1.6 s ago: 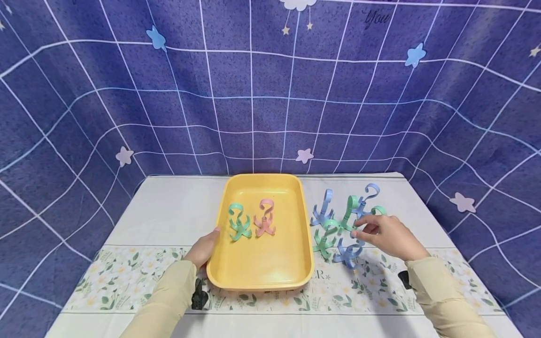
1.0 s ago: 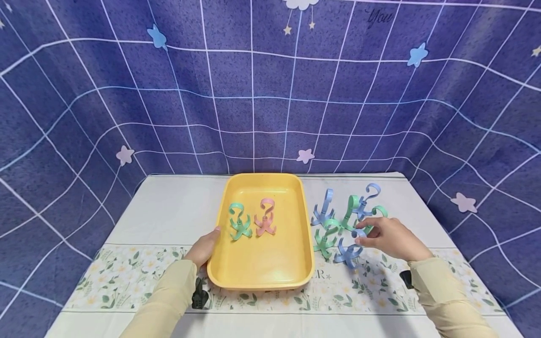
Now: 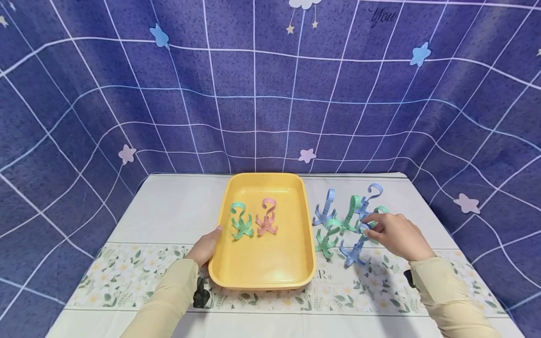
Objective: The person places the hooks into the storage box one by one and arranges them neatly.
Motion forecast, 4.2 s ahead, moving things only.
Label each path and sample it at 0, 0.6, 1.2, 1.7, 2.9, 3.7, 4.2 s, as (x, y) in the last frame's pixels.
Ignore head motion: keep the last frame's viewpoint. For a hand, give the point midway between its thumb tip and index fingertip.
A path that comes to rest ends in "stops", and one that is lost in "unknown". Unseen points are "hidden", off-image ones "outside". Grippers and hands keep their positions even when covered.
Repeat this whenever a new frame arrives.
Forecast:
blue plastic claw hook: (357, 248) (362, 234) (361, 219) (351, 203) (309, 197) (296, 205) (294, 209)
right hand: (357, 228) (361, 213) (359, 195) (348, 179) (306, 174) (291, 184) (290, 191)

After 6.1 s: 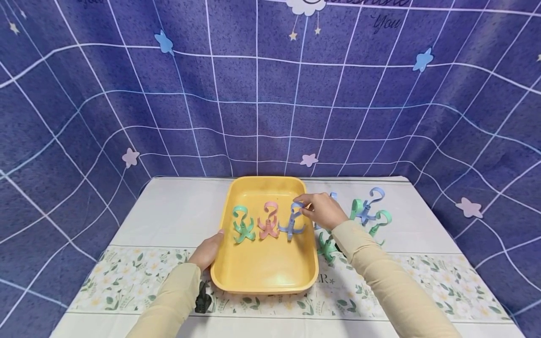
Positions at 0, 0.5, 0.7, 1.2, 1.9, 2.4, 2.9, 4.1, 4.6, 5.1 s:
right hand: (291, 206) (294, 205) (296, 204) (302, 202) (312, 202) (329, 200) (347, 195) (377, 212) (377, 215) unknown

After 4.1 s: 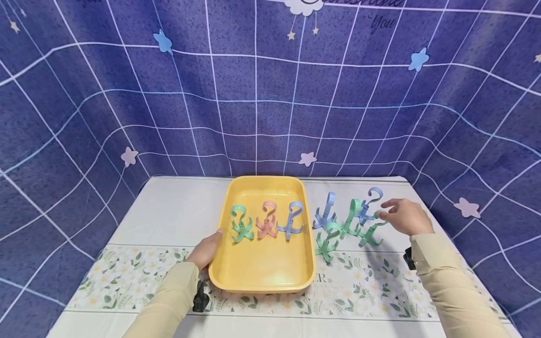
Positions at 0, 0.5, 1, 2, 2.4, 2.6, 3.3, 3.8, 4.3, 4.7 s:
green plastic claw hook: (371, 230) (371, 230) (372, 227) (375, 222) (376, 213) (377, 209) (375, 197) (364, 191) (342, 190) (327, 192)

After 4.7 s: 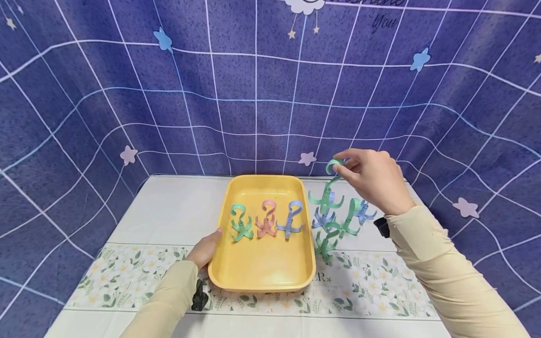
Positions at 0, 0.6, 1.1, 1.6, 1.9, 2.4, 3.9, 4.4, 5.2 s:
green plastic claw hook: (327, 192) (294, 204) (277, 218) (263, 229) (257, 233) (248, 240) (241, 245) stops
right hand: (327, 163) (291, 176) (269, 192) (254, 205) (247, 210) (239, 218) (229, 227) (231, 226) (253, 215)

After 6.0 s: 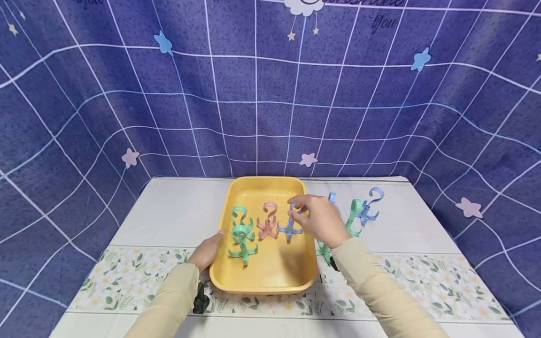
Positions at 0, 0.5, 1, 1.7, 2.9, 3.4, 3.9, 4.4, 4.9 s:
green plastic claw hook: (325, 251) (325, 251) (325, 251) (325, 251) (331, 245) (331, 247) (332, 246) (336, 242) (338, 238)
right hand: (283, 208) (299, 203) (317, 200) (327, 213) (326, 228) (329, 228) (331, 226) (334, 222) (335, 215)

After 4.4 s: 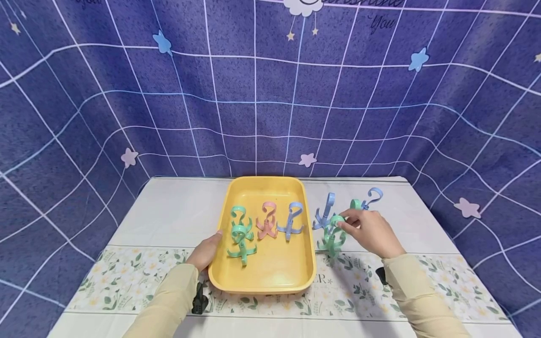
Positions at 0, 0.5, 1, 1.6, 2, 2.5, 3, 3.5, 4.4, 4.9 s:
green plastic claw hook: (332, 238) (333, 232) (330, 226) (314, 227) (303, 229) (287, 235) (276, 242) (270, 246) (265, 247) (266, 248)
right hand: (333, 222) (334, 214) (330, 207) (312, 209) (300, 211) (284, 217) (272, 226) (266, 231) (261, 234) (264, 235)

